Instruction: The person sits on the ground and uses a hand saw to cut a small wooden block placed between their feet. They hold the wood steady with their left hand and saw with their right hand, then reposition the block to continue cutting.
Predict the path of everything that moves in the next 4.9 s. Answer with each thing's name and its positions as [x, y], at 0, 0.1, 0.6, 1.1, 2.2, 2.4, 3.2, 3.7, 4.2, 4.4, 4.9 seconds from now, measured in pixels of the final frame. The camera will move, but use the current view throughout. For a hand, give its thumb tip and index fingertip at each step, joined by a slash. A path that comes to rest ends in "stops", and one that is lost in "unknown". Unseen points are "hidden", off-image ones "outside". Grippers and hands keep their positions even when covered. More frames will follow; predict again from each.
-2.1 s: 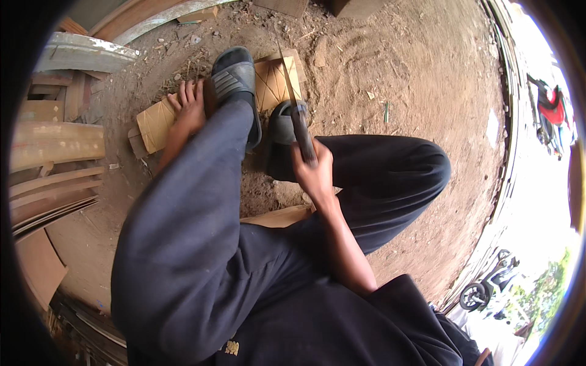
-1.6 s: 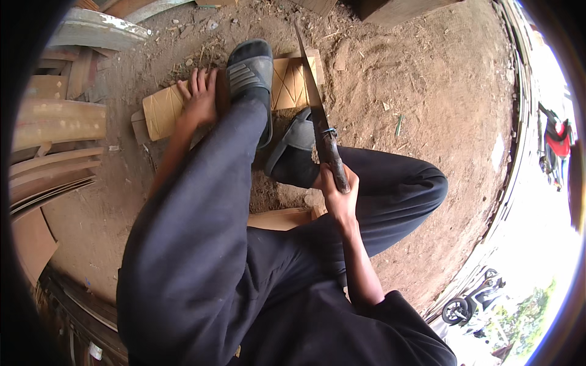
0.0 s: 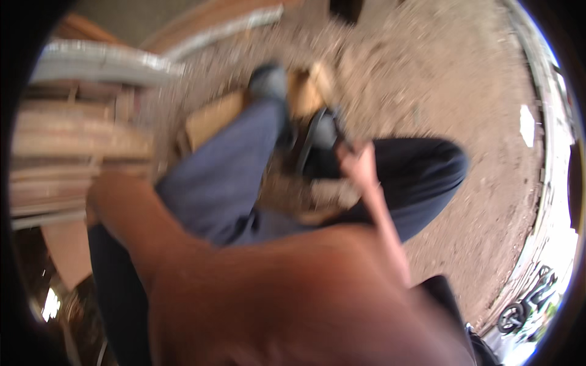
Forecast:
hand saw: [337, 126] [355, 112] [348, 134] [346, 133] [336, 99] [341, 129] [341, 129] [335, 99] [326, 89] [339, 124] [338, 108]
carved wooden block: [233, 108] [233, 108] [233, 108] [265, 70] [258, 81] [259, 72] [247, 76] [252, 74] [253, 77] [244, 76] [246, 78]
left hand: [313, 353]/[312, 362] [360, 306]/[341, 330] [298, 96]/[292, 64] [302, 120]/[300, 77] [297, 124]/[301, 75] [295, 125]/[296, 75] stops
right hand: [338, 150]/[339, 157] [357, 138]/[358, 148] [353, 166]/[352, 169] [346, 168]/[348, 173] [338, 126]/[342, 136] [341, 160]/[345, 168] [342, 159]/[346, 166] [341, 129]/[343, 139] [326, 117]/[332, 128] [343, 156]/[347, 163] [344, 140]/[347, 149]

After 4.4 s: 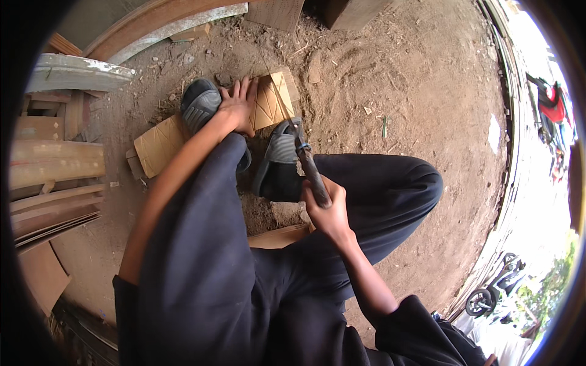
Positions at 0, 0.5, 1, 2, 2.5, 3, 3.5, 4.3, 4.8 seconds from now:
hand saw: [300, 145] [299, 125] [287, 101] [304, 149] [309, 142] [297, 140] [299, 145] stops
carved wooden block: [177, 131] [179, 131] [180, 129] [177, 134] [175, 115] [177, 130] [181, 125] [176, 122] [174, 117]
left hand: [250, 139]/[252, 83] [251, 136]/[253, 85] [251, 135]/[252, 89] [250, 136]/[252, 83] [246, 120]/[265, 67] [248, 124]/[251, 75] [248, 127]/[260, 74] [243, 124]/[254, 74] [246, 119]/[258, 65]
right hand: [304, 182]/[309, 188] [306, 163]/[308, 171] [291, 139]/[295, 148] [306, 188]/[307, 189] [311, 179]/[310, 183] [298, 180]/[304, 187] [299, 179]/[301, 185] [290, 185]/[295, 188] [292, 178]/[295, 180]

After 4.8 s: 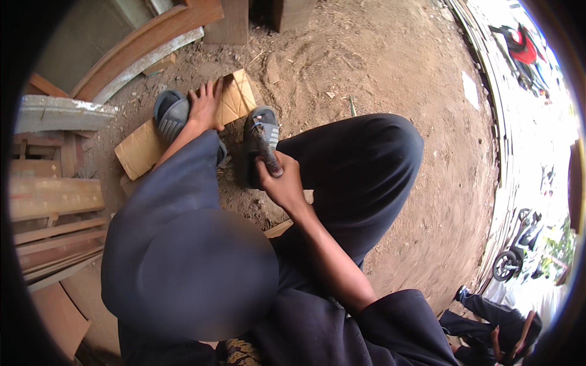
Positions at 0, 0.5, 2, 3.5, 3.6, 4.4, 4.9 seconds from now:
hand saw: [259, 133] [260, 126] [249, 95] [271, 128] [250, 96] [249, 95] [250, 105]
left hand: [219, 129]/[218, 77] [231, 119]/[212, 79] [233, 114]/[210, 86] [234, 116]/[210, 86] [232, 114]/[208, 84] [235, 115]/[209, 81] [232, 115]/[208, 88]
right hand: [260, 162]/[264, 164] [267, 161]/[272, 168] [257, 123]/[261, 133] [282, 161]/[282, 166] [261, 132]/[265, 138] [259, 127]/[264, 132] [264, 141]/[267, 149]

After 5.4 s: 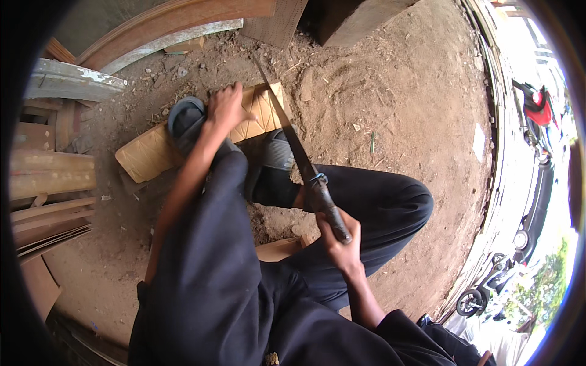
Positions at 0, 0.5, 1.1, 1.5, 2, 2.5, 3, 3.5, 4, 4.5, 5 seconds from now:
hand saw: [311, 176] [305, 184] [269, 176] [273, 185] [259, 157] [270, 174] [256, 128] [254, 139] [272, 186] [255, 136] [253, 122]
carved wooden block: [167, 146] [162, 147] [146, 153] [154, 146] [147, 151] [152, 149] [153, 146] [160, 145] [154, 148] [147, 151] [149, 150]
left hand: [257, 120]/[235, 86] [255, 115]/[234, 93] [229, 112]/[208, 84] [237, 117]/[219, 92] [230, 119]/[211, 95] [237, 116]/[215, 93] [237, 113]/[216, 89] [240, 111]/[218, 90] [234, 112]/[213, 95] stops
right hand: [320, 216]/[320, 219] [310, 220]/[309, 221] [279, 211]/[280, 211] [284, 219]/[288, 224] [267, 190]/[272, 194] [273, 209]/[275, 209] [265, 162]/[268, 167] [268, 177]/[270, 184] [282, 214]/[281, 212] [268, 178]/[270, 181] [257, 161]/[260, 161]

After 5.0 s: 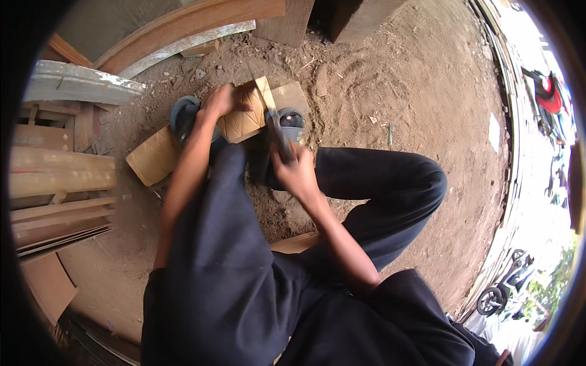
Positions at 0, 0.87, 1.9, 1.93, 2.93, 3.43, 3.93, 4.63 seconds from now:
hand saw: [271, 115] [265, 109] [275, 121] [275, 121] [277, 134] [300, 166] [277, 129] [287, 156]
left hand: [253, 111]/[230, 93] [239, 91]/[232, 88] [240, 76]/[248, 72] [243, 75]/[248, 71] [249, 112]/[228, 94] [254, 112]/[229, 95] [254, 113]/[229, 95] [250, 110]/[227, 92]
right hand: [276, 153]/[279, 154] [266, 140]/[273, 149] outside outside [287, 172]/[297, 177] [306, 195]/[317, 205] [284, 161]/[291, 176] [293, 183]/[295, 187]

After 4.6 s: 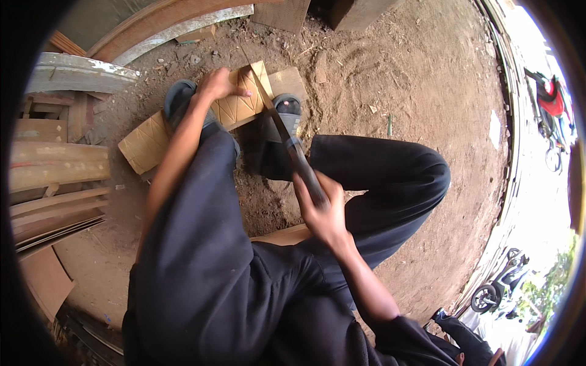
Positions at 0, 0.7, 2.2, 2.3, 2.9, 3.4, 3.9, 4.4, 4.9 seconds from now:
hand saw: [289, 142] [293, 151] [267, 105] [287, 137] [278, 106] [271, 113] [293, 147] [297, 151] [275, 97]
right hand: [294, 171]/[296, 175] [297, 180]/[304, 188] [280, 145]/[285, 149] [290, 171]/[293, 172] [288, 151]/[293, 156] [285, 150]/[291, 156] [297, 178]/[301, 184] [303, 187]/[303, 188] [282, 141]/[291, 148]

